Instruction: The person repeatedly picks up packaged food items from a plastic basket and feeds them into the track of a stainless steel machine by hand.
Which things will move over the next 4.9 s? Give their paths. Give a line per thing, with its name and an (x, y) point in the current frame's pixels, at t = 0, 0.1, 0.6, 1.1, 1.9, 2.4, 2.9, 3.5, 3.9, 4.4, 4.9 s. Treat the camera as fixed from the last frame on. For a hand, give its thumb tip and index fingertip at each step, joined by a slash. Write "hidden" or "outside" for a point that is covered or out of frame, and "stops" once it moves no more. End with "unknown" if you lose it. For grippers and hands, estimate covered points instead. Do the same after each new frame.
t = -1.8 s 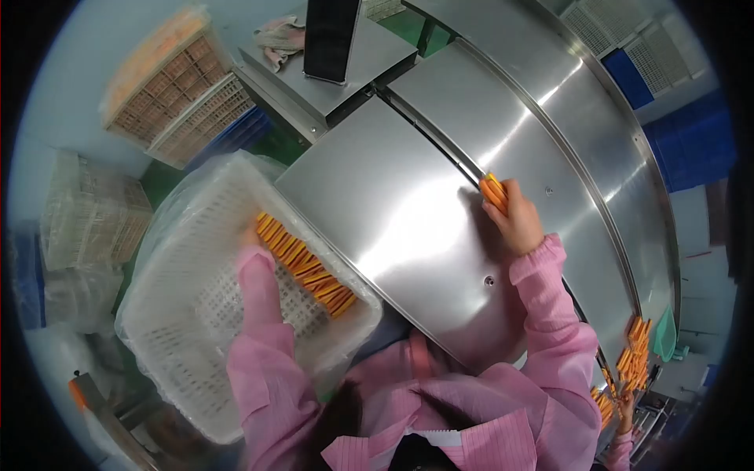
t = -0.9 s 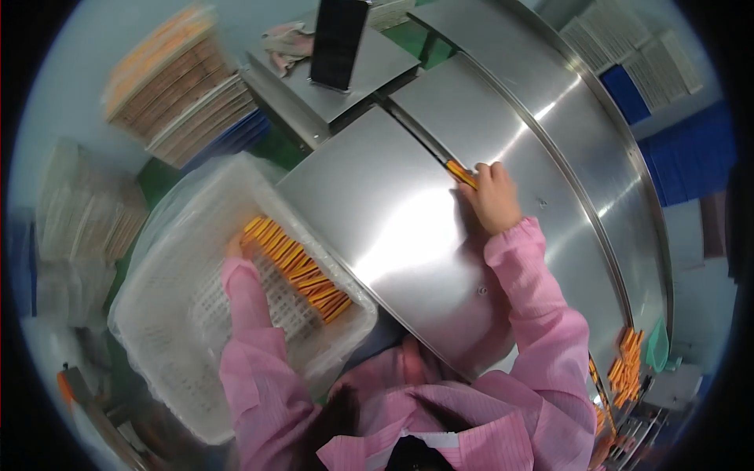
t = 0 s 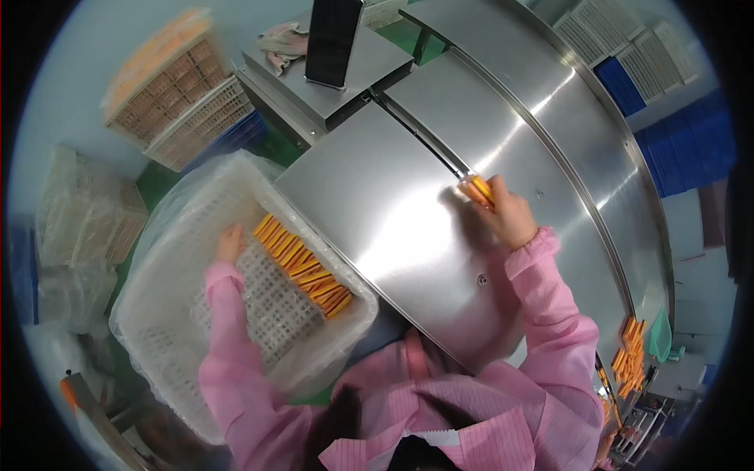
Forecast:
bunch of orange snack packets: (479, 192) (490, 196) (479, 186) (461, 164) hidden hidden hidden hidden hidden hidden hidden
bunch of orange snack packets: (267, 228) (267, 228) (267, 228) (267, 228) (316, 293) (493, 191) (473, 171) (447, 152) (432, 140) hidden hidden
bunch of orange snack packets: hidden hidden hidden hidden (276, 236) (276, 236) (276, 236) (273, 234) (239, 250) (354, 249) (470, 157)
left hand: (242, 226)/(243, 229) (244, 220)/(248, 224) (260, 225)/(261, 225) (256, 226)/(258, 225) (320, 300)/(302, 244) (260, 234)/(257, 235) (268, 231)/(266, 233) (266, 232)/(263, 230) (231, 252)/(231, 247) (279, 255)/(286, 218) (276, 236)/(273, 241)
right hand: (476, 204)/(490, 191) (488, 206)/(501, 195) (478, 195)/(489, 185) (454, 175)/(466, 160) (356, 278)/(331, 256) (493, 199)/(503, 187) (471, 183)/(484, 176) (453, 163)/(461, 151) (433, 151)/(448, 139) (375, 257)/(367, 227) (470, 172)/(481, 164)

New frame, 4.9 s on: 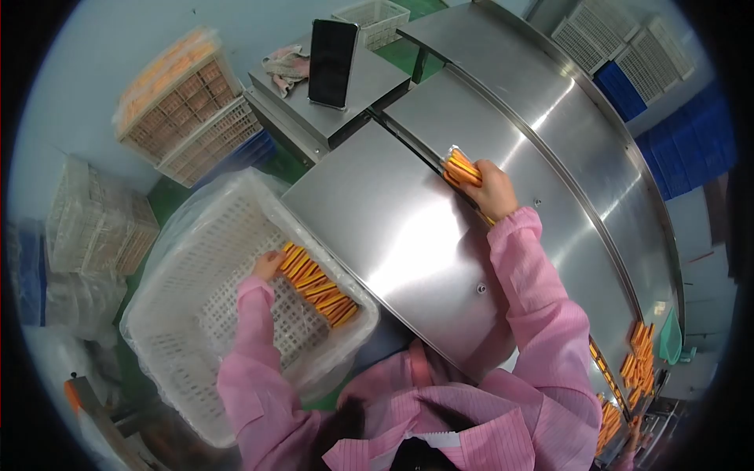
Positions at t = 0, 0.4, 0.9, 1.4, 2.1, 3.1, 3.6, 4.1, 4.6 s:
bunch of orange snack packets: (463, 170) (438, 156) (432, 147) (400, 133) hidden hidden hidden hidden hidden
bunch of orange snack packets: (292, 257) (292, 257) (288, 254) (248, 269) (400, 179) (420, 138) (412, 130) (396, 123) (408, 138)
bunch of orange snack packets: hidden hidden hidden (297, 262) (297, 262) (297, 262) (295, 260) (267, 267) (237, 267)
left hand: (283, 250)/(280, 255) (284, 255)/(282, 256) (280, 254)/(278, 250) (242, 272)/(240, 266) (253, 227)/(253, 216) (290, 264)/(289, 261) (285, 261)/(286, 257) (259, 270)/(262, 263) (227, 278)/(232, 264)
right hand: (463, 183)/(474, 175) (441, 169)/(450, 161) (433, 159)/(442, 151) (400, 146)/(419, 133) (404, 192)/(409, 171) (419, 149)/(428, 139) (411, 139)/(422, 133) (394, 133)/(407, 128) (409, 141)/(417, 135)

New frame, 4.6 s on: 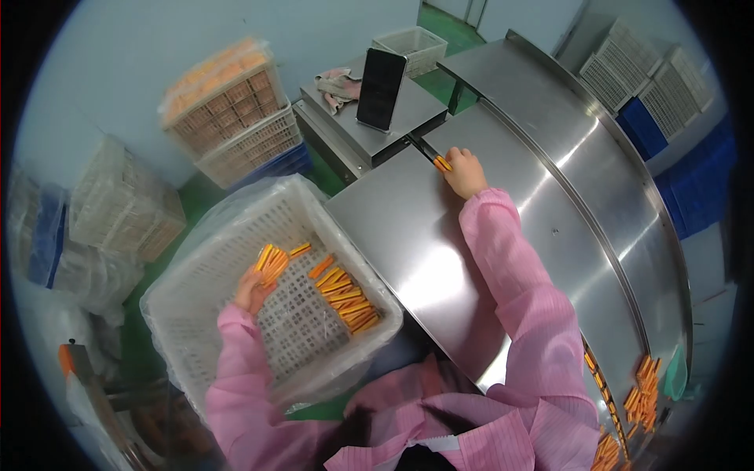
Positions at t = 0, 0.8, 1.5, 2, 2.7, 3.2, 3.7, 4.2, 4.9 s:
bunch of orange snack packets: (271, 264) (294, 265) (480, 200) (493, 200) (475, 189) (471, 169) hidden hidden hidden
orange snack packet: hidden hidden (433, 217) (433, 217) (433, 217) (433, 217) (427, 220) (489, 214) hidden
bunch of orange snack packets: (322, 267) (322, 267) (322, 267) (322, 267) (323, 266) (321, 264) (320, 263) (318, 263) (397, 270)
left hand: (259, 273)/(265, 262) (274, 274)/(282, 249) (350, 218)/(358, 205) (297, 277)/(296, 278) (315, 276)/(307, 271) (319, 278)/(312, 270) (318, 276)/(313, 270) (317, 277)/(311, 264) (371, 272)/(384, 248)
right hand: (443, 167)/(451, 162) (377, 229)/(372, 190) (476, 214)/(480, 198) (491, 213)/(500, 201) (474, 199)/(483, 191) (467, 179)/(477, 173) (435, 221)/(431, 214) (490, 215)/(494, 210) (394, 281)/(384, 234)

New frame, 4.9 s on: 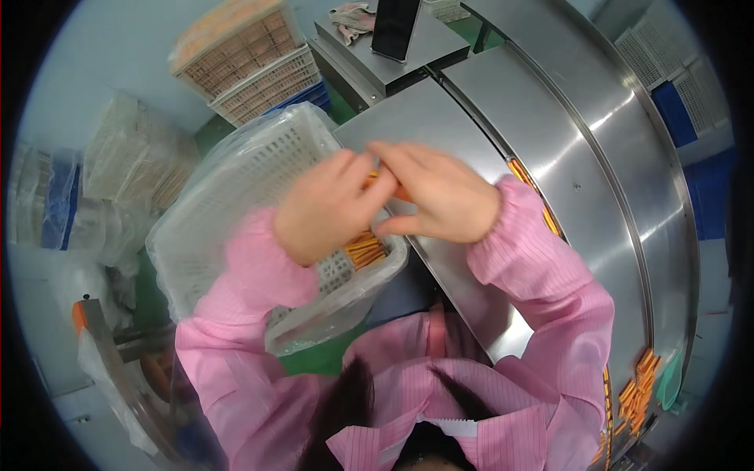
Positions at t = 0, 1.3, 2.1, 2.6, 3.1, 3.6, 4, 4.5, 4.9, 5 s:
bunch of orange snack packets: (386, 185) (522, 181) hidden hidden hidden hidden hidden hidden hidden hidden
bunch of orange snack packets: (342, 214) (342, 214) (340, 206) (310, 203) (460, 231) (539, 183) (523, 183) (530, 189) (530, 171) (522, 169)
left hand: (367, 195)/(381, 168) (336, 213)/(331, 208) (341, 218)/(334, 204) (311, 217)/(308, 198) (448, 245)/(460, 216) (297, 189)/(291, 191) (321, 194)/(303, 190) (324, 190)/(314, 189) (326, 191)/(315, 190) (318, 193)/(308, 188)
right hand: (390, 206)/(382, 152) (526, 191)/(528, 172) (526, 199)/(525, 185) (523, 204)/(523, 189) (457, 248)/(455, 190) (536, 190)/(548, 173) (527, 195)/(532, 180) (528, 198)/(537, 190) (526, 180)/(534, 169) (522, 180)/(531, 167)

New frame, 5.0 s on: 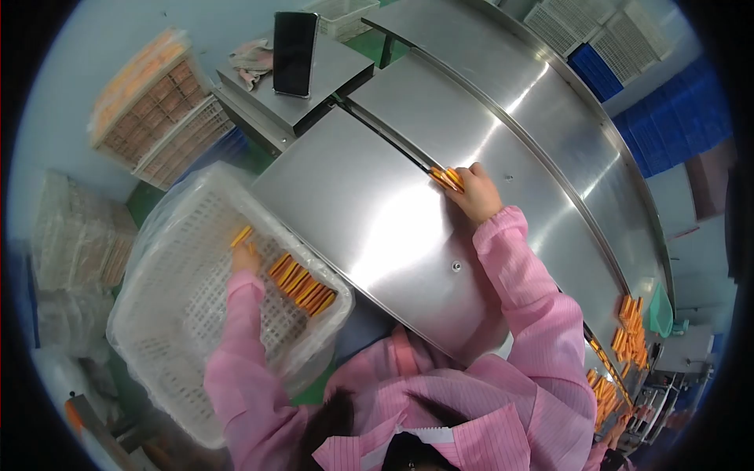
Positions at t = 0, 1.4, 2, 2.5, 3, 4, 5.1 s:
bunch of orange snack packets: (448, 179) (462, 203) hidden hidden hidden hidden hidden
orange snack packet: (242, 237) (247, 233) (235, 242) (427, 261) hidden hidden hidden
left hand: (253, 247)/(242, 244) (245, 249)/(242, 233) (237, 246)/(231, 243) (409, 275)/(429, 259) (595, 319)/(598, 299) unknown
right hand: (449, 189)/(456, 174) (468, 214)/(471, 210) (502, 288)/(519, 264) (530, 304)/(545, 286) (554, 339)/(559, 330) (508, 348)/(505, 342) (686, 387)/(703, 360)

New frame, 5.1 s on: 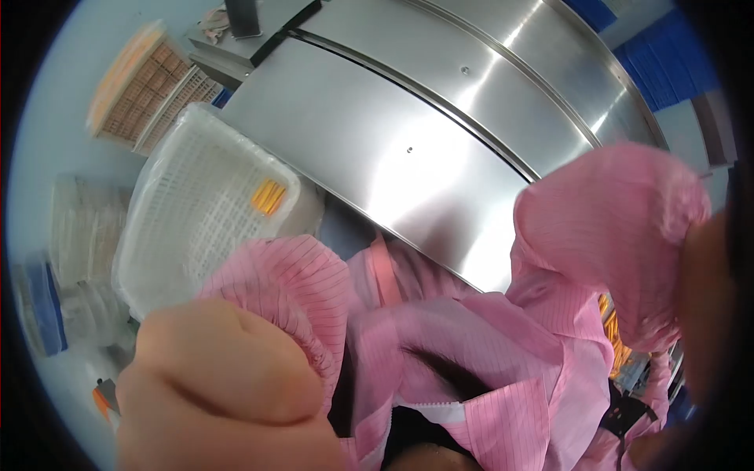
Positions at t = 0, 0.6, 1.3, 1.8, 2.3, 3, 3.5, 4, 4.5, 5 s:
bunch of orange snack packets: (262, 193) (262, 193) (262, 193) (262, 193) (262, 193) (262, 193) (262, 193) (261, 199) (210, 164) (309, 73)

